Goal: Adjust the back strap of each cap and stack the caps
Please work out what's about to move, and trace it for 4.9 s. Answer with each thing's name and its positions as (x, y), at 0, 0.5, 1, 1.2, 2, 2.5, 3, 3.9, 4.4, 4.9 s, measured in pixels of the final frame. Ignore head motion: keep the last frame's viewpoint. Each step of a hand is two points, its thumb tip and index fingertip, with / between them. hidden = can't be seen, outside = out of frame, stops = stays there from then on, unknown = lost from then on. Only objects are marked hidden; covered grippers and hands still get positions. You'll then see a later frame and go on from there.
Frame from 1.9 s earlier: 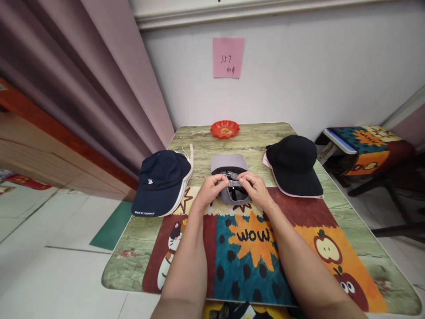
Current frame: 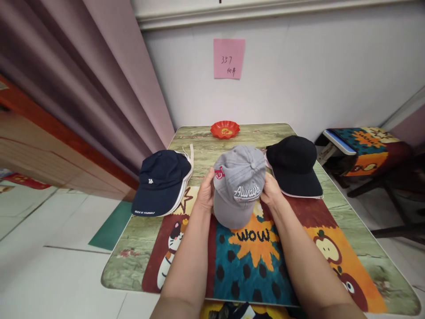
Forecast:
gray Always baseball cap: (239, 184) (221, 179) (220, 170) (247, 159) (299, 150) (297, 160) (296, 163) (289, 163) (286, 163) (285, 162)
left hand: (215, 167)/(224, 168) (195, 169)/(206, 163) (197, 165)/(208, 158) (204, 163)/(223, 163) (213, 166)/(223, 167) (213, 167)/(221, 169) (213, 171)/(220, 172) (220, 179)/(223, 178) (228, 184)/(230, 183) (231, 183)/(233, 183)
right hand: (253, 170)/(252, 170) (247, 175)/(243, 175) (241, 176)/(239, 170) (263, 164)/(263, 157) (317, 163)/(316, 160) (308, 178)/(310, 180) (304, 184)/(302, 195) unknown

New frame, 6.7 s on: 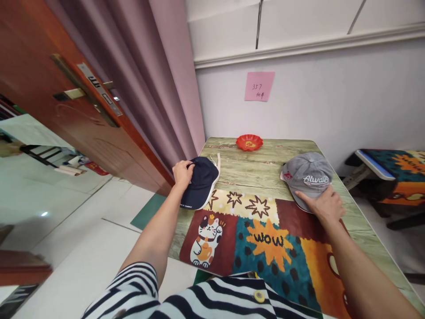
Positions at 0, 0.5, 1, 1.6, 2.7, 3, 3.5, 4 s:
navy blue baseball cap: (199, 182) (198, 176) (218, 173) (256, 207) (254, 209) (257, 207) (255, 196) (257, 198)
left hand: (193, 164)/(193, 163) (185, 157)/(189, 156) (197, 157)/(201, 157) unknown
right hand: (298, 189)/(330, 186) (299, 190)/(332, 185) (294, 189)/(321, 177) (276, 196)/(268, 191) (281, 194)/(270, 189) (281, 193)/(272, 186) (278, 196)/(274, 188) (279, 195)/(278, 190)

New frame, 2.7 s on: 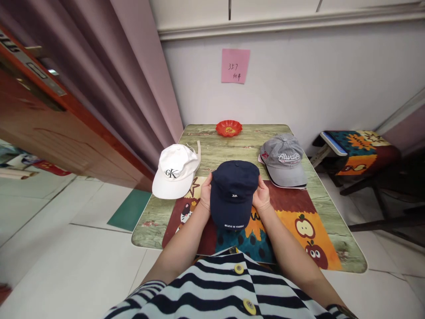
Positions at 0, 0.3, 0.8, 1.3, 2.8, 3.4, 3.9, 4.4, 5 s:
navy blue baseball cap: (234, 192) (236, 191) (233, 180) (235, 181) (230, 185) stops
left hand: (211, 173)/(228, 172) (215, 174)/(224, 174) (220, 167)/(217, 168) (214, 173)/(217, 170) (227, 192)/(226, 187) (225, 185)/(225, 184) (224, 180)/(224, 178) (223, 185)/(225, 184) (228, 181)/(227, 182)
right hand: (257, 176)/(248, 172) (258, 175)/(249, 170) (255, 178)/(251, 171) (255, 177)/(255, 173) (232, 194)/(234, 196) (242, 187)/(242, 186) (233, 187)/(231, 189) (224, 205)/(226, 203) (230, 181)/(230, 186)

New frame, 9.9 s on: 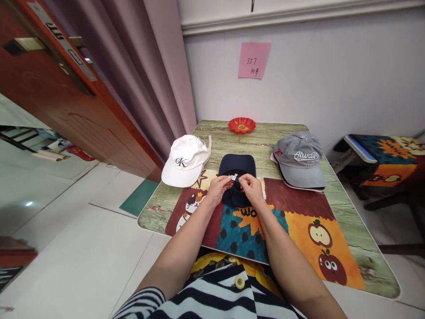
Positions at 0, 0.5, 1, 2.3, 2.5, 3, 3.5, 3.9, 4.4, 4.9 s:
left hand: (233, 177)/(232, 179) (231, 177)/(230, 179) (235, 178)/(233, 183) (234, 181)/(233, 184) (236, 181)/(234, 185) (240, 183)/(237, 177) (238, 183)/(236, 179) (238, 179)/(233, 179) (239, 185)/(234, 184) (239, 188)/(237, 187)

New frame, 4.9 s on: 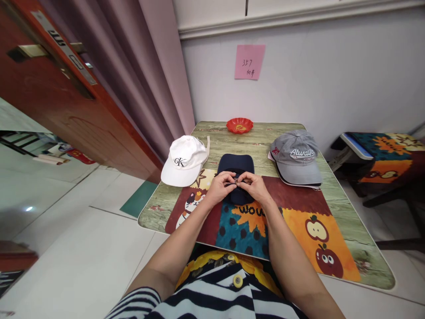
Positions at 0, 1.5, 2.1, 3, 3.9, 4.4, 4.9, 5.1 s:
left hand: (237, 186)/(234, 185) (239, 182)/(236, 184) (235, 183)/(232, 185) (218, 172)/(218, 173) (220, 180)/(217, 184) (222, 178)/(220, 180) (232, 199)/(232, 188) (232, 195)/(236, 193)
right hand: (236, 183)/(238, 180) (239, 181)/(239, 180) (239, 179)/(240, 185) (261, 168)/(257, 171) (257, 173)/(258, 176) (244, 183)/(249, 183) (248, 184)/(246, 176) (248, 179)/(247, 175)

